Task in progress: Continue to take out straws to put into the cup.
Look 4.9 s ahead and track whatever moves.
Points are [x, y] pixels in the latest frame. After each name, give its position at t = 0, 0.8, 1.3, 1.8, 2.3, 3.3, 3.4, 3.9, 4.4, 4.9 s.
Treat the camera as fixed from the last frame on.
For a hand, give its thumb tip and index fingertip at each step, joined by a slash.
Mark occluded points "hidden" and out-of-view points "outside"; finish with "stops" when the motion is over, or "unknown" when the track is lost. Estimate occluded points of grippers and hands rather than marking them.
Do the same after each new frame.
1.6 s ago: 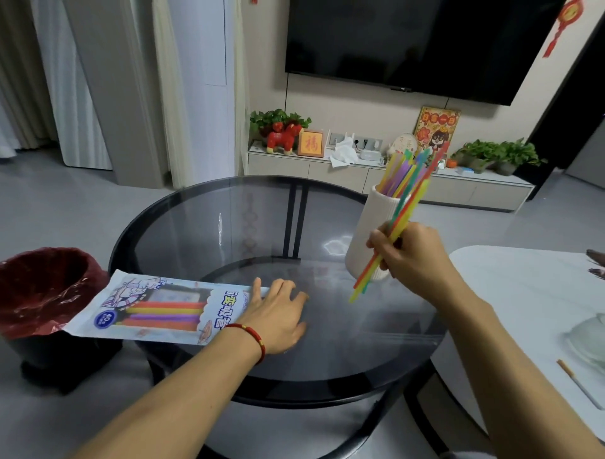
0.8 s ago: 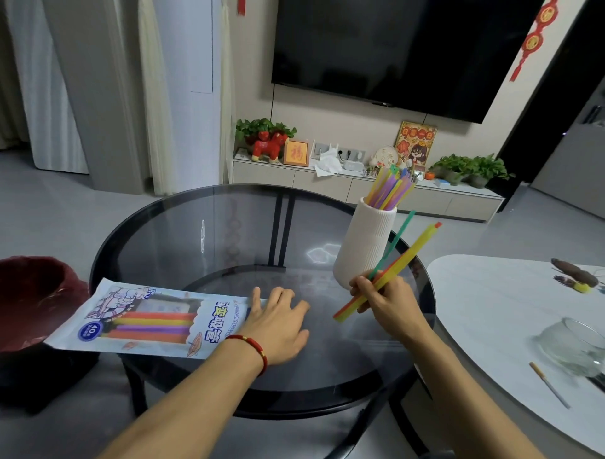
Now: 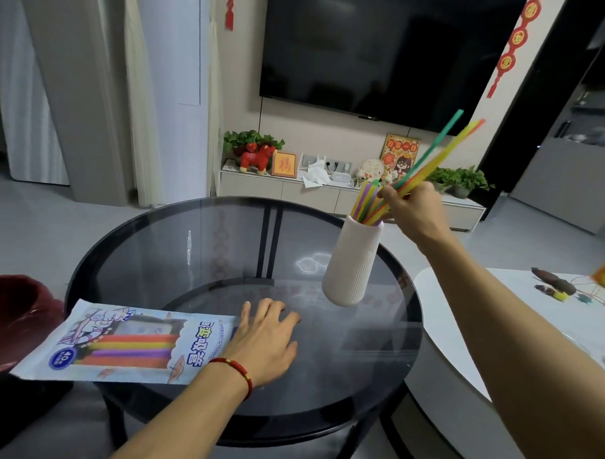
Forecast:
light blue plastic straw wrapper: [137, 344] [137, 344] [137, 344] [142, 337] [176, 280] [171, 326] [172, 326] [159, 325] stops
bunch of yellow, green and red straws: [421, 172] [387, 186] hidden hidden hidden hidden hidden hidden hidden hidden
bunch of purple, yellow, blue and red straws: hidden hidden hidden hidden [182, 296] [325, 316] [337, 311] [380, 276] [368, 284] [474, 195]
left hand: [294, 336]/[297, 313] [287, 336]/[292, 311] [279, 384]/[281, 308] [241, 392]/[252, 306] [241, 342]/[290, 285] [301, 343]/[290, 298] [295, 329]/[289, 322] [299, 326]/[298, 296] [283, 326]/[290, 301] [281, 312]/[297, 302]
right hand: [388, 188]/[384, 195] [382, 164]/[416, 124] [371, 189]/[368, 167] [310, 317]/[299, 312] [280, 330]/[263, 346] [372, 304]/[370, 291] [379, 296]/[376, 287] [350, 269]/[344, 285] [343, 284]/[343, 300] [436, 187]/[420, 201]

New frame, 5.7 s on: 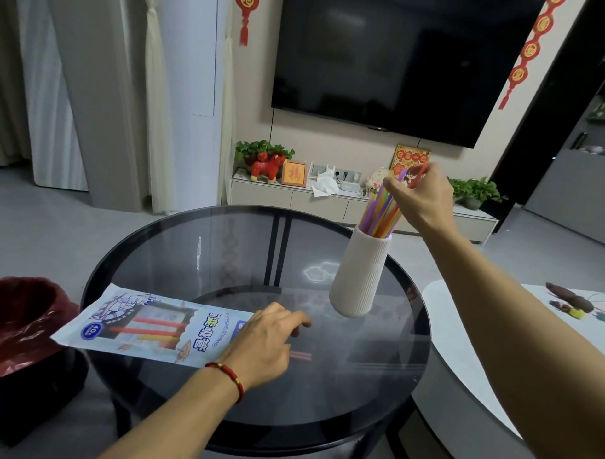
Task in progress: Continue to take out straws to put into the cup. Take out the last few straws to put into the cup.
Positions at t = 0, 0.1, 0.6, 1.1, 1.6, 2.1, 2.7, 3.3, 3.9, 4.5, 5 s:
light blue plastic straw wrapper: [168, 329] [168, 329] [168, 329] [166, 329] [207, 276] [206, 278] [213, 297] [191, 322] [195, 334] stops
bunch of red and yellow straws: [177, 334] [177, 334] [177, 334] [177, 336] [217, 295] [213, 303] [227, 312] [317, 323] [385, 300] [356, 289] [441, 266]
left hand: [284, 339]/[311, 319] [281, 340]/[307, 319] [263, 371]/[274, 305] [242, 384]/[264, 303] [261, 351]/[303, 288] [251, 347]/[297, 286] [266, 344]/[302, 281] [232, 351]/[267, 280] [330, 330]/[325, 336] [291, 328]/[304, 309] [308, 338]/[304, 313]
right hand: [386, 176]/[411, 174] [388, 178]/[423, 150] [370, 202]/[371, 187] [321, 308]/[319, 321] [300, 316]/[281, 342] [297, 334]/[291, 333] [299, 327]/[291, 334] [358, 315]/[354, 322] [400, 289]/[383, 286] [336, 295]/[342, 310] [413, 257]/[396, 263]

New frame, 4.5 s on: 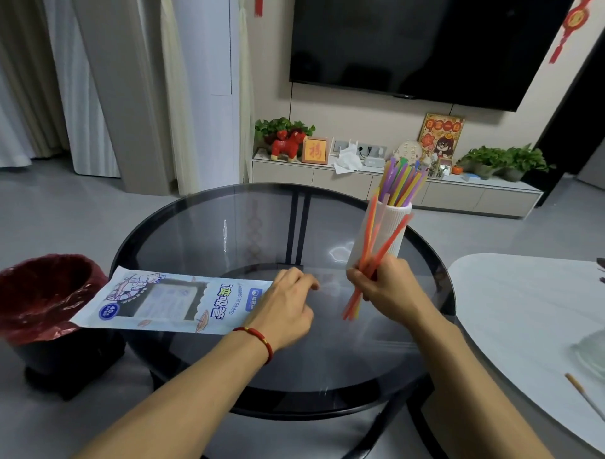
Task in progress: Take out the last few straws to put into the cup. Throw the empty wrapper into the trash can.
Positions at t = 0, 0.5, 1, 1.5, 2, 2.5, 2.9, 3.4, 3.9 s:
light blue plastic straw wrapper: [184, 303] [184, 303] [184, 303] [184, 303] [184, 303] [195, 301] [165, 306] outside [6, 295]
bunch of red and yellow straws: [371, 260] [464, 234] [479, 150] [421, 159] [392, 189] hidden hidden hidden hidden
left hand: [304, 300]/[317, 281] [321, 310]/[318, 286] [318, 307]/[318, 283] [315, 306]/[315, 282] [305, 302]/[306, 280] [285, 293]/[284, 278] [233, 324]/[209, 346] outside/[9, 307] outside/[2, 300]
right hand: [350, 267]/[357, 282] [433, 226]/[414, 232] [444, 158]/[428, 170] [399, 160]/[426, 148] [396, 161]/[401, 141] [340, 214]/[336, 212] [259, 299]/[261, 304] [120, 297]/[121, 318] [135, 306]/[132, 309]

